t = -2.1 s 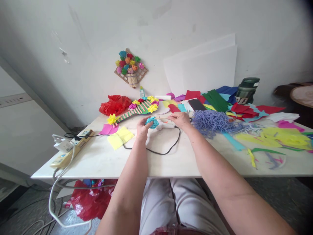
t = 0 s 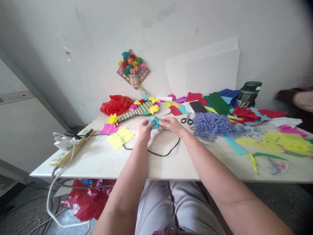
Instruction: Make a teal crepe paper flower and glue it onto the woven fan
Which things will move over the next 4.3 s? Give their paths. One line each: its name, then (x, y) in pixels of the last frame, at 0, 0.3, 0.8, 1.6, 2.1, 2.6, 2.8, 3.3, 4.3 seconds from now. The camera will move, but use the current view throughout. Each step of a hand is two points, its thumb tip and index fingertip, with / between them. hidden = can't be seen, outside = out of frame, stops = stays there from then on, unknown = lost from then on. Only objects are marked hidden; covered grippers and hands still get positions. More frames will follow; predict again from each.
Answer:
teal crepe paper flower: (155, 123) (158, 124) (160, 126) (155, 123) (155, 123) (152, 122) stops
thin wooden skewer: (162, 119) (161, 119) (161, 120) (161, 120) (162, 119) (163, 118) (165, 120) (168, 121) (168, 122)
left hand: (156, 122)/(152, 121) (160, 123)/(155, 121) (160, 127)/(159, 122) (154, 123)/(153, 121) (155, 123)/(154, 122) (153, 123)/(151, 121) (151, 122)/(149, 120) (150, 122)/(147, 120) (153, 123)/(149, 117)
right hand: (159, 123)/(160, 124) (160, 124)/(160, 123) (162, 126)/(160, 123) (162, 123)/(162, 122) (161, 124)/(162, 121) (162, 120)/(162, 121) (163, 120)/(163, 125) (165, 121)/(169, 126) (165, 123)/(173, 127)

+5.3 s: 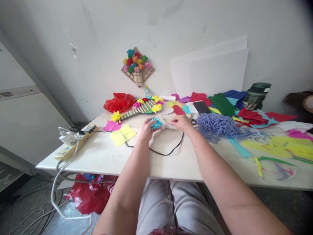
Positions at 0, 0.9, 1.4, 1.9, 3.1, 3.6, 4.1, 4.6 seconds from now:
right hand: (169, 122)/(171, 125) (168, 122)/(171, 126) (168, 122)/(168, 122) (167, 123)/(161, 118) (165, 125)/(159, 120) stops

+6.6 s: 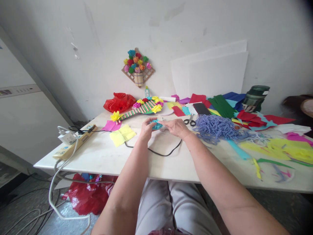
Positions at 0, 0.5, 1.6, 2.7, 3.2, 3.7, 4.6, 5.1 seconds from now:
left hand: (157, 123)/(156, 119) (157, 123)/(155, 121) (153, 122)/(150, 117) (156, 123)/(152, 115) (157, 123)/(154, 116) (158, 124)/(156, 117) (157, 123)/(156, 120) (156, 122)/(154, 117)

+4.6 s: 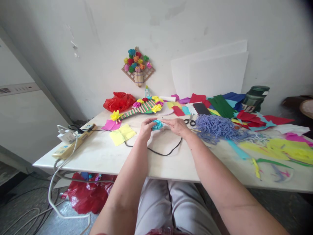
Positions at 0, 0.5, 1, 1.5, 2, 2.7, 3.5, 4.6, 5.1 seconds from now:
teal crepe paper flower: (157, 125) (155, 123) (156, 122) (160, 123) (162, 126) (149, 120) (152, 119) (154, 121) (154, 121)
left hand: (157, 123)/(156, 119) (156, 122)/(154, 117) (157, 120)/(153, 114) (162, 122)/(159, 116) (163, 125)/(162, 120) (149, 119)/(147, 119) (151, 119)/(148, 117) (154, 120)/(151, 119) (154, 120)/(152, 119)
right hand: (167, 124)/(159, 120) (167, 124)/(163, 122) (164, 122)/(167, 128) (165, 124)/(167, 129) (166, 124)/(168, 127) (167, 118)/(165, 117) (166, 119)/(167, 123) stops

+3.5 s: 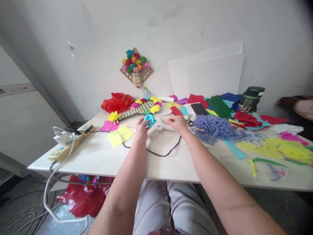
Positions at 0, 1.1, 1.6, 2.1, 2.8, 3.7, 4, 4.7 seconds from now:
thin wooden skewer: (179, 123) (173, 122) stops

